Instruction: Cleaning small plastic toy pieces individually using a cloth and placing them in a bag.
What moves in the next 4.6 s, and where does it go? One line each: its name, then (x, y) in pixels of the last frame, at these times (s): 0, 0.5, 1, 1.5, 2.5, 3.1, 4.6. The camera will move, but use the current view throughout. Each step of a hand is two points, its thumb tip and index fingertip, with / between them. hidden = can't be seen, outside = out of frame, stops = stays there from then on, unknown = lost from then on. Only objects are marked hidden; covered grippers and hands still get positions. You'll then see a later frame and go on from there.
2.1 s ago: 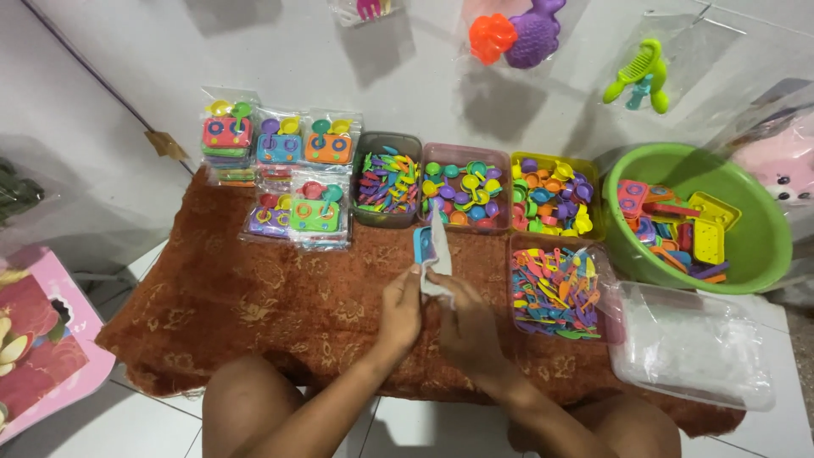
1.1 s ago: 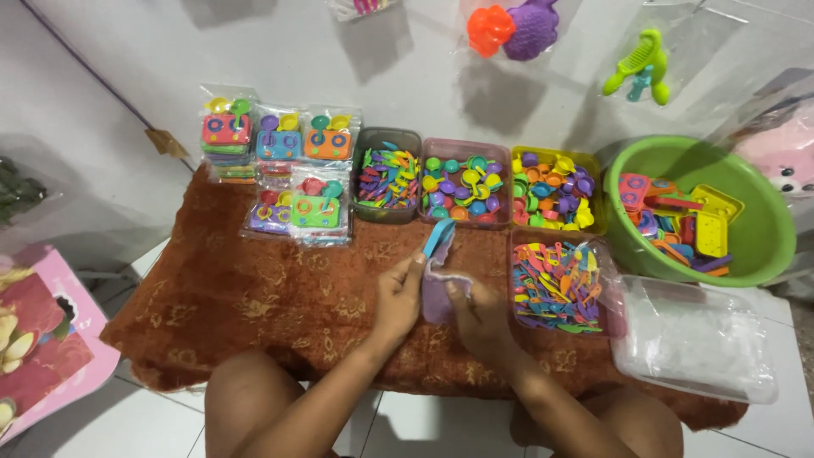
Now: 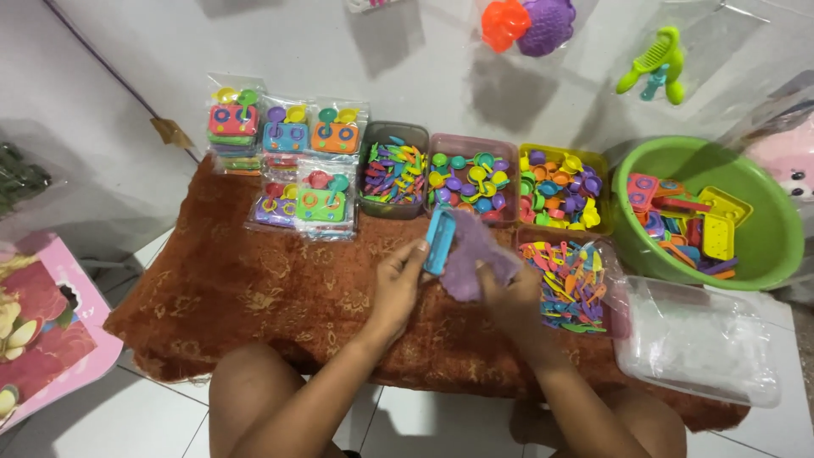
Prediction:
blue plastic toy stove: (439, 242) (440, 256) (425, 261) (424, 269) (433, 274) (424, 267) (447, 279)
purple and white cloth: (473, 258) (455, 278) (450, 289) (449, 286) (454, 286) (443, 282) (465, 285)
left hand: (423, 246)/(430, 240) (429, 249)/(437, 253) (416, 246)/(433, 236) (408, 238)/(433, 267) (415, 257)/(444, 271) (410, 254)/(431, 262) (434, 260)/(468, 263)
right hand: (474, 267)/(475, 264) (447, 315)/(443, 278) (457, 318)/(441, 276) (457, 306)/(441, 270) (463, 293)/(449, 267) (459, 306)/(428, 271) (456, 268)/(465, 265)

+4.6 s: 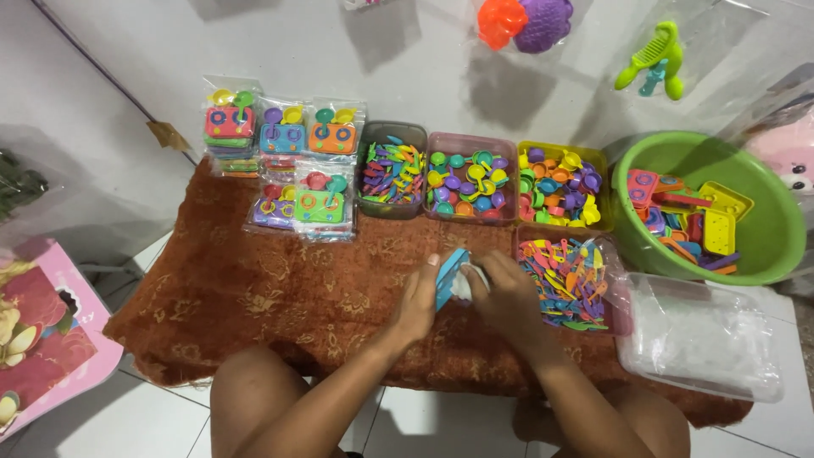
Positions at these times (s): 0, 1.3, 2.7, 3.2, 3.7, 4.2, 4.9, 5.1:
blue plastic toy stove: (449, 277) (449, 271) (453, 304) (452, 301) (462, 279) (454, 265) (446, 257) (451, 261)
purple and white cloth: (467, 282) (465, 288) (468, 267) (472, 279) (484, 271) (468, 287) (476, 295) (480, 289)
left hand: (435, 258)/(470, 260) (459, 274)/(459, 243) (442, 256)/(457, 287) (448, 257)/(458, 298) (463, 305)/(471, 250) (468, 301)/(468, 280) (446, 262)/(455, 268) (452, 264)/(465, 272)
right hand: (458, 266)/(467, 263) (462, 276)/(465, 270) (460, 274)/(455, 261) (460, 277)/(458, 265) (473, 264)/(476, 253) (463, 275)/(470, 269) (489, 254)/(481, 253) (483, 261)/(487, 252)

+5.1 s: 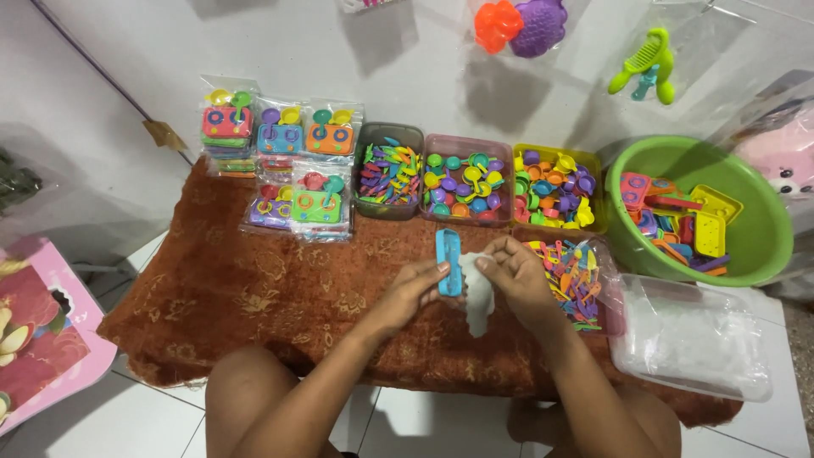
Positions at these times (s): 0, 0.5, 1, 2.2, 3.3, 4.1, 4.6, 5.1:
blue plastic toy stove: (448, 262) (453, 268) (445, 263) (449, 257) (456, 266) (462, 276) (462, 283) (459, 272)
purple and white cloth: (476, 290) (467, 307) (464, 292) (463, 308) (466, 302) (475, 295) stops
left hand: (448, 264)/(461, 274) (459, 270)/(469, 285) (445, 263)/(459, 275) (440, 269)/(453, 251) (449, 273)/(455, 247) (460, 282)/(467, 258) (454, 281)/(468, 271) (466, 293)/(459, 245)
right hand: (479, 263)/(483, 254) (461, 283)/(464, 271) (458, 277)/(458, 265) (453, 288)/(451, 279) (459, 285)/(464, 277) (471, 279)/(472, 272) (476, 277)/(475, 263) (471, 276)/(469, 251)

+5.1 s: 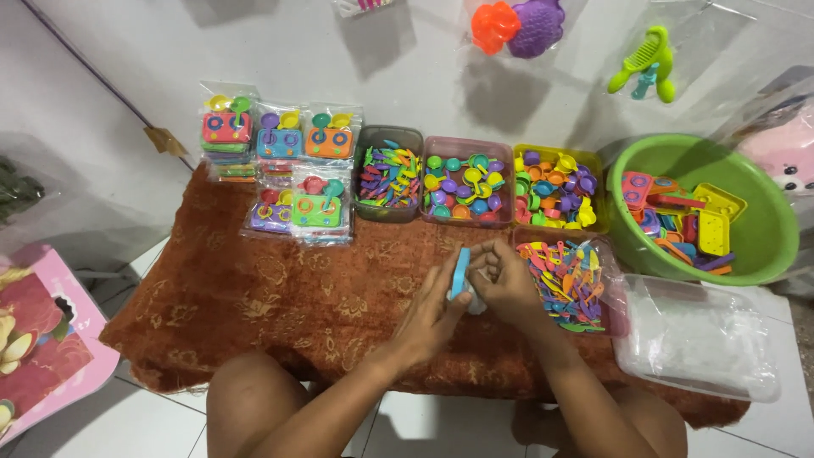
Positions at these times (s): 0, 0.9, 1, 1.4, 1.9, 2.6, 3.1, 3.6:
blue plastic toy stove: (459, 274) (454, 303) (452, 305) (445, 273) (444, 287) (452, 312) (444, 298) (441, 288)
purple and white cloth: (476, 296) (470, 300) (471, 298) (465, 288) (454, 309) (469, 307) (471, 290) (467, 279)
left hand: (466, 294)/(459, 247) (456, 278)/(461, 285) (453, 274)/(459, 293) (439, 263)/(445, 242) (444, 261)/(456, 260) (461, 274)/(462, 306) (451, 251)/(451, 291) (424, 250)/(440, 284)
right hand: (472, 277)/(469, 252) (460, 288)/(462, 268) (461, 287)/(461, 272) (459, 286)/(458, 271) (449, 299)/(457, 272) (464, 286)/(469, 285) (457, 270)/(474, 267) (457, 286)/(457, 262)

